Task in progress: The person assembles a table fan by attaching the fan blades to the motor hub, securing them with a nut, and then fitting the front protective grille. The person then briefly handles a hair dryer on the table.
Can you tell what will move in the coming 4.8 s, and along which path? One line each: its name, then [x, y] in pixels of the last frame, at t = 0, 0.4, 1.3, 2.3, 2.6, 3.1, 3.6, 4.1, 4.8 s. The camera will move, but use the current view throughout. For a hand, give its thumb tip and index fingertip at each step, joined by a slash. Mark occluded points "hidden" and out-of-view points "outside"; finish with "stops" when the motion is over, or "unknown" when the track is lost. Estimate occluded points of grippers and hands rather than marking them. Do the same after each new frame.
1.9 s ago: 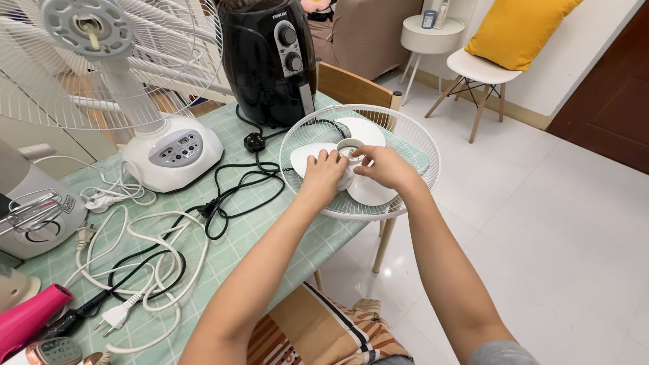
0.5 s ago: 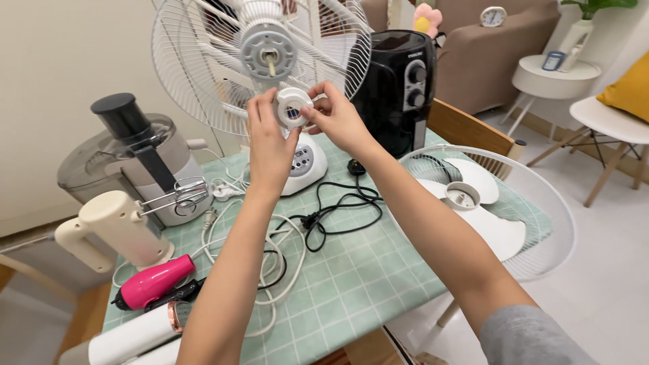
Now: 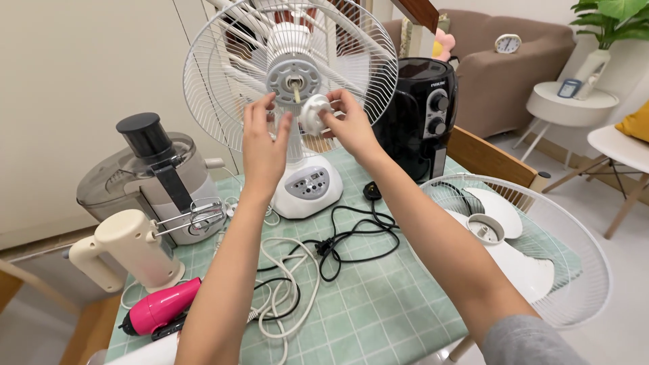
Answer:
white plastic fan lock nut: [315, 115] [321, 103] [317, 91] [319, 80] [315, 87] [316, 91] [316, 87] [319, 90] [319, 91]
left hand: [290, 116]/[275, 94] [282, 103]/[281, 72] [281, 90]/[289, 60] [299, 99]/[291, 55] [304, 104]/[291, 54] [299, 102]/[291, 55] [297, 96]/[297, 51] [297, 98]/[299, 54] [294, 93]/[297, 46]
right hand: [320, 111]/[324, 101] [319, 100]/[314, 82] [315, 87]/[313, 64] [321, 75]/[316, 65] [323, 77]/[317, 61] [325, 89]/[313, 70] [319, 83]/[312, 63] [326, 87]/[316, 63] [326, 91]/[320, 73]

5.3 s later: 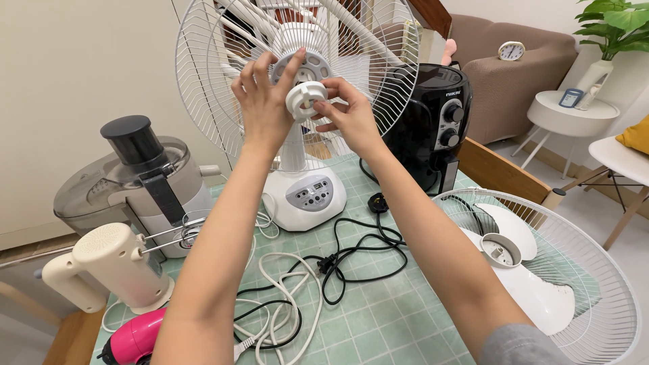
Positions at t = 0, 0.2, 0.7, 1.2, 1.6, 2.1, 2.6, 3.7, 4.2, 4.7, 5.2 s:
white plastic fan lock nut: [306, 101] [305, 95] [305, 88] [303, 86] [302, 83] [303, 85] [305, 84] [310, 83] stops
left hand: [296, 98]/[301, 55] [308, 107]/[301, 53] [299, 116]/[302, 54] [296, 111]/[301, 55] [295, 110]/[301, 65] [301, 106]/[302, 62] [297, 106]/[301, 70] [292, 97]/[303, 72] [295, 101]/[301, 73] [298, 100]/[305, 75] [295, 99]/[303, 70]
right hand: [317, 104]/[317, 86] [314, 102]/[315, 85] [308, 94]/[321, 86] [310, 85]/[317, 76] [306, 81]/[311, 66] [310, 101]/[310, 66] [309, 101]/[323, 75] [315, 103]/[314, 66] [315, 103]/[313, 66] [317, 105]/[315, 71] [316, 102]/[316, 65]

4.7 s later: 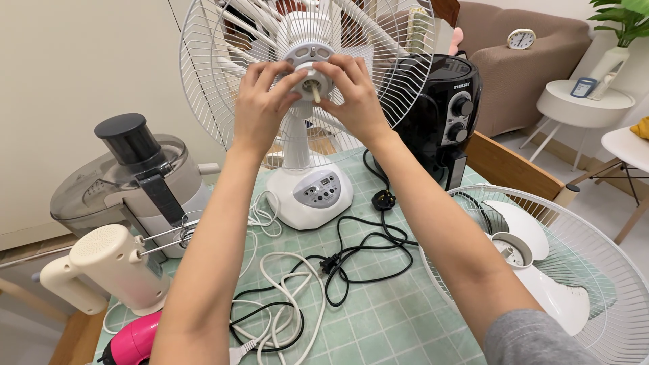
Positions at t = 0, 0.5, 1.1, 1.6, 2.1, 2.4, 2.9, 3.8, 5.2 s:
left hand: [298, 98]/[305, 71] [295, 96]/[303, 65] [293, 93]/[301, 65] [292, 86]/[310, 60] [298, 79]/[296, 61] [302, 74]/[294, 61] [307, 75]/[298, 58] [297, 109]/[300, 48] [292, 97]/[301, 45]
right hand: [319, 102]/[315, 65] [317, 99]/[316, 59] [320, 97]/[317, 58] [311, 100]/[325, 61] [306, 105]/[323, 64] [304, 100]/[330, 74] [306, 97]/[324, 67] [299, 96]/[320, 61] [294, 94]/[326, 63]

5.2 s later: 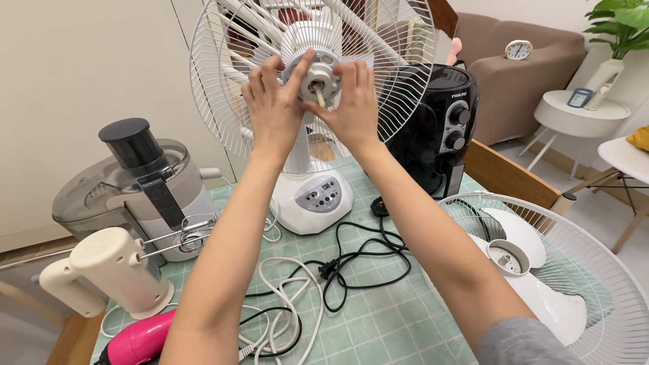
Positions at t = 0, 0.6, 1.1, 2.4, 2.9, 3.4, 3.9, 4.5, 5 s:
right hand: [301, 101]/[334, 71] [311, 101]/[331, 73] [319, 109]/[313, 72] [321, 107]/[313, 73] [301, 95]/[335, 76] [324, 113]/[318, 78] [307, 102]/[330, 76] [317, 114]/[317, 77] [301, 91]/[333, 76]

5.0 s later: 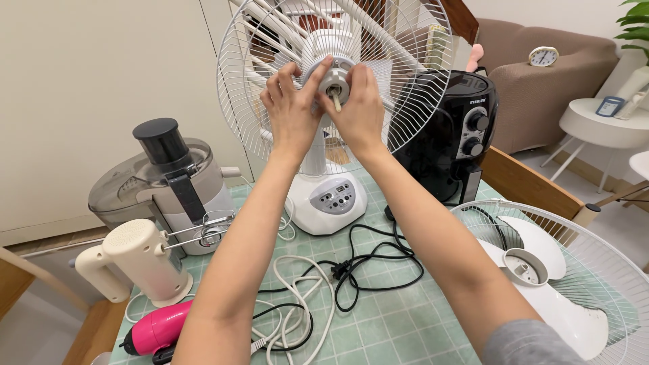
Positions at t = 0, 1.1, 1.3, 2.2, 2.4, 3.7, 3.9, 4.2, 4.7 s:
right hand: [318, 94]/[348, 79] [318, 96]/[352, 82] [318, 95]/[351, 81] [330, 106]/[345, 75] [325, 104]/[350, 80] [325, 104]/[344, 78] [319, 99]/[346, 77] [321, 104]/[346, 78] [344, 102]/[322, 87]

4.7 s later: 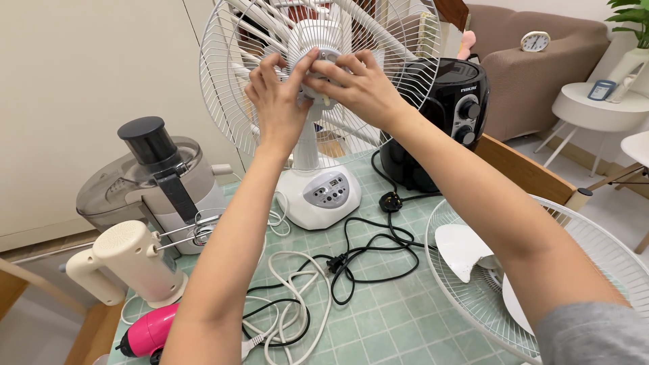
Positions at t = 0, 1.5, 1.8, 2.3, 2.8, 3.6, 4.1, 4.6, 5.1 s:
left hand: [308, 104]/[315, 55] [304, 104]/[313, 54] [305, 104]/[314, 53] [305, 105]/[313, 54] [298, 101]/[312, 53] [309, 109]/[303, 52] [306, 108]/[302, 55] [305, 106]/[301, 55] [299, 99]/[304, 63]
right hand: [331, 93]/[307, 79] [317, 107]/[325, 68] [333, 107]/[316, 71] [318, 105]/[325, 67] [306, 100]/[332, 71] [320, 98]/[308, 67] [312, 103]/[305, 63] [308, 99]/[311, 62] [302, 91]/[329, 63]

